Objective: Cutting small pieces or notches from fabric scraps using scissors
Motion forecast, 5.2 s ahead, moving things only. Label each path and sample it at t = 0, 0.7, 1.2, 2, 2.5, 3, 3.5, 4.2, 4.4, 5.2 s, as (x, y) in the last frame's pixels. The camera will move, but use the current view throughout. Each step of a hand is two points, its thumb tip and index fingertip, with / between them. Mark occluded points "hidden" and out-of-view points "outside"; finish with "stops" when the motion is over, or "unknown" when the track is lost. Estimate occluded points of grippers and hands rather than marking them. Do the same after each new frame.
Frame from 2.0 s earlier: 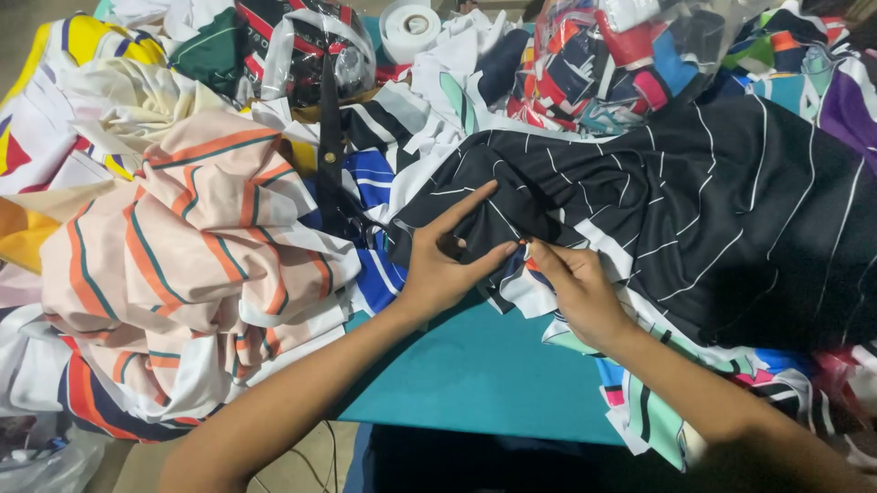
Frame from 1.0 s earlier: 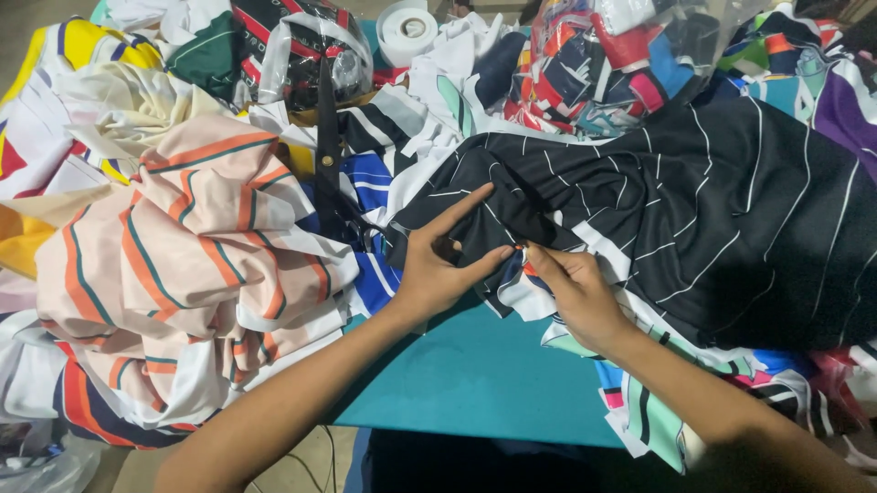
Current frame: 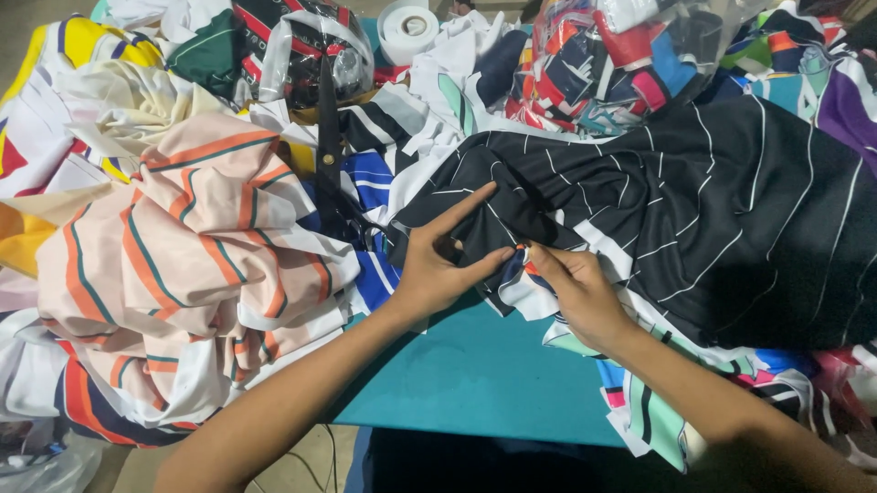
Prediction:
right hand: (532, 250)/(505, 262) (534, 252)/(507, 261) (529, 250)/(503, 247) (530, 248)/(508, 238) (534, 252)/(513, 242) stops

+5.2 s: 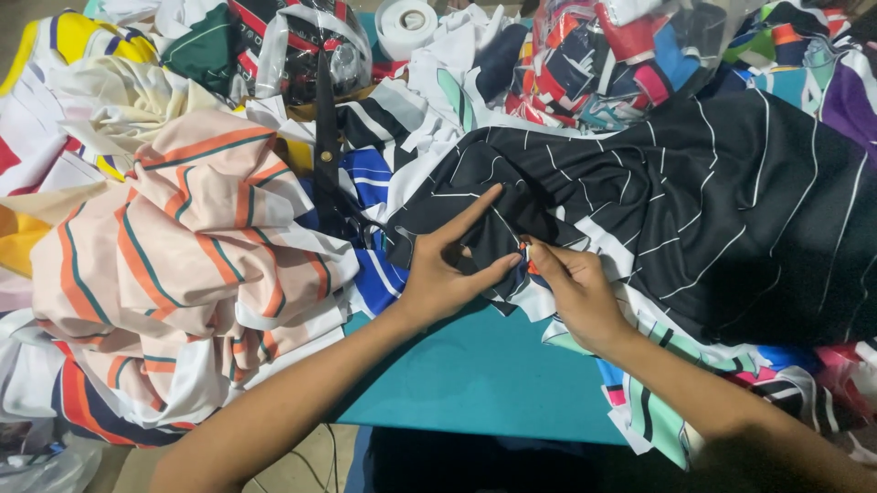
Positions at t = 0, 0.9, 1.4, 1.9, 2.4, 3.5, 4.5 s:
left hand: (516, 262)/(495, 186) (513, 266)/(498, 191) (517, 272)/(502, 193) (519, 276)/(500, 190) (521, 278)/(501, 191) (479, 220)/(494, 189) (497, 254)/(497, 194)
right hand: (536, 248)/(514, 241) (535, 249)/(512, 239) (534, 246)/(507, 241) (535, 246)/(508, 243) (535, 246)/(508, 243) (531, 245)/(503, 251) (524, 247)/(496, 253)

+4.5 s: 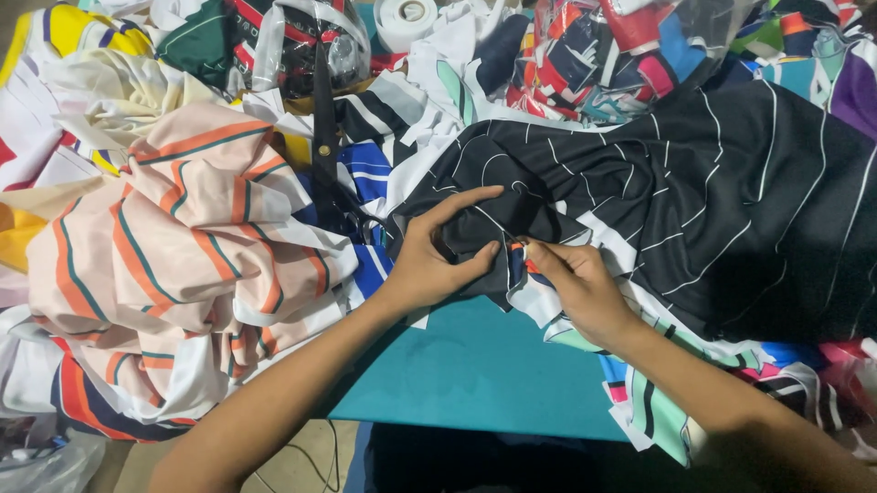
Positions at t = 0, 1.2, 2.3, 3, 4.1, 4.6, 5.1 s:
left hand: (497, 248)/(498, 187) (496, 245)/(493, 172) (500, 255)/(502, 180) (500, 258)/(503, 183) (505, 262)/(506, 179) stops

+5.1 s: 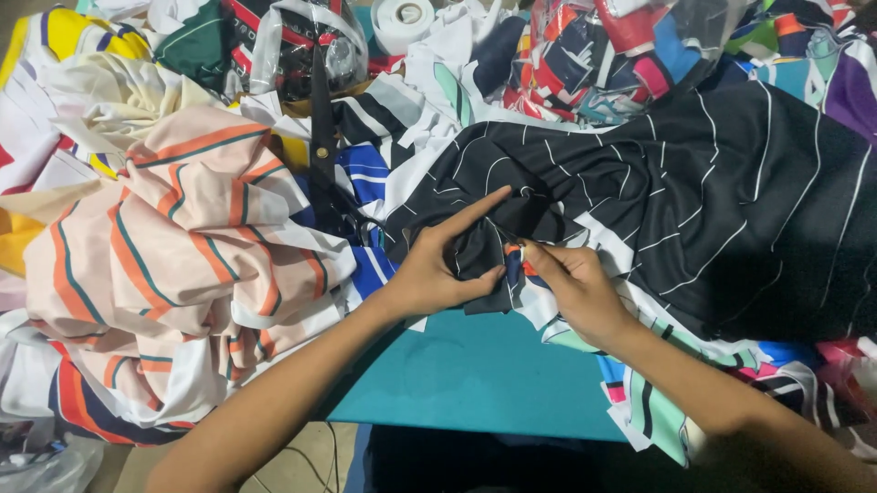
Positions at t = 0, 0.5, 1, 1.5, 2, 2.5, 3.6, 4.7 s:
black fabric with white pinstripes: (648, 204) (647, 204) (648, 204) (646, 204) (653, 205) (659, 208) (670, 212) (659, 210)
small orange thread snips with navy cloth scrap: (525, 262) (524, 262) (542, 250) (570, 231) (626, 209) (628, 204) (618, 209) (552, 253)
left hand: (503, 269)/(507, 183) (502, 270)/(506, 180) (473, 209)/(480, 165) (520, 272)/(538, 214) (479, 225)/(469, 153) (465, 198)/(462, 163) (505, 274)/(490, 266) (506, 251)/(498, 226)
right hand: (527, 244)/(501, 246) (526, 245)/(501, 244) (550, 247)/(533, 261) (533, 247)/(552, 234) (589, 223)/(608, 221) (592, 212)/(607, 214) (590, 236)/(611, 222) (515, 264)/(541, 270)

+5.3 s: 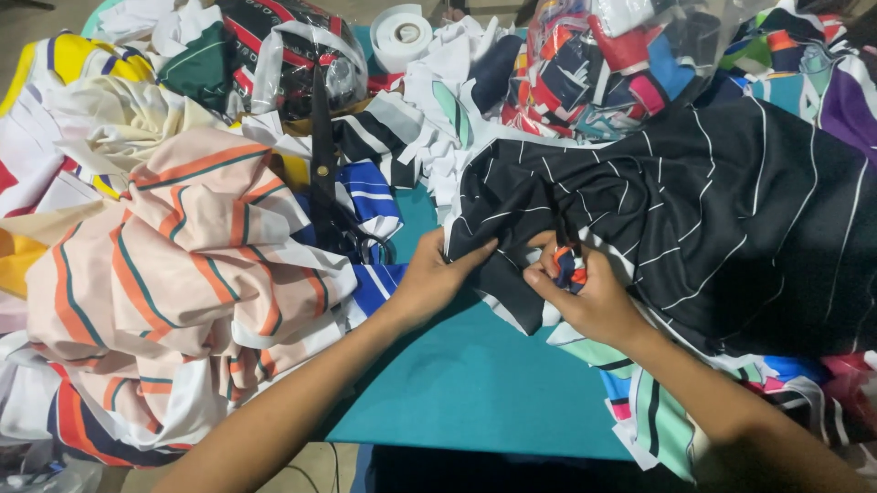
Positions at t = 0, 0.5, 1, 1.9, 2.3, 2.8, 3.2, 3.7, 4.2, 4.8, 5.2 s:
small orange thread snips with navy cloth scrap: (567, 264) (564, 263) (538, 271) stops
left hand: (499, 244)/(501, 237) (499, 249)/(498, 234) (488, 241)/(489, 224) (496, 262)/(497, 231) (497, 267)/(500, 235) (492, 269)/(496, 241) (495, 269)/(497, 240) (494, 269)/(494, 240) (494, 268)/(492, 237) (499, 269)/(497, 237) (502, 274)/(501, 234)
right hand: (529, 271)/(556, 280) (563, 264)/(553, 273) (547, 269)/(526, 283) (544, 280)/(530, 265) (541, 277)/(525, 260) (543, 279)/(526, 264) (542, 277)/(527, 262) (542, 277)/(526, 261) (543, 277)/(525, 261) (541, 278)/(524, 260) (536, 277)/(516, 260)

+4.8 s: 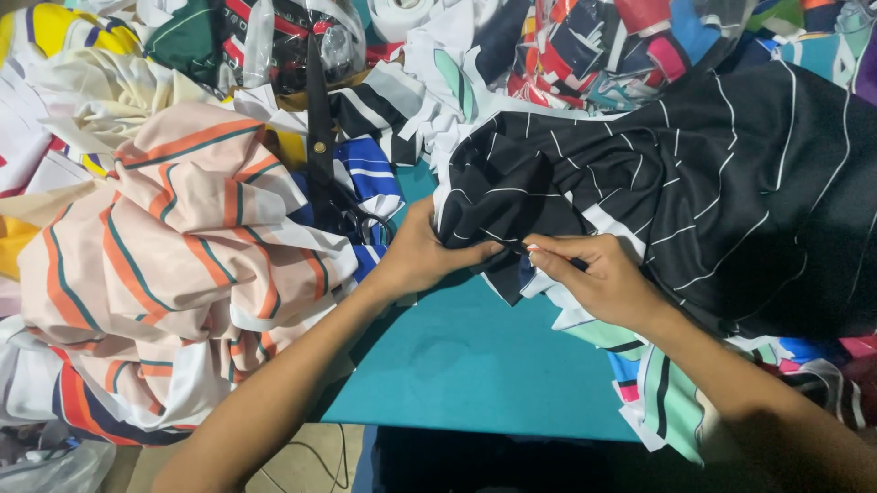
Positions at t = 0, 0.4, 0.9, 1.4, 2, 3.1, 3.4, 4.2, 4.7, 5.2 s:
left hand: (498, 249)/(496, 214) (501, 253)/(500, 212) (497, 239)/(494, 210) (497, 240)/(494, 216) (502, 243)/(500, 216) (504, 253)/(500, 223) (484, 234)/(486, 215) (486, 230)/(489, 203) (496, 248)/(493, 204) (494, 247)/(492, 200)

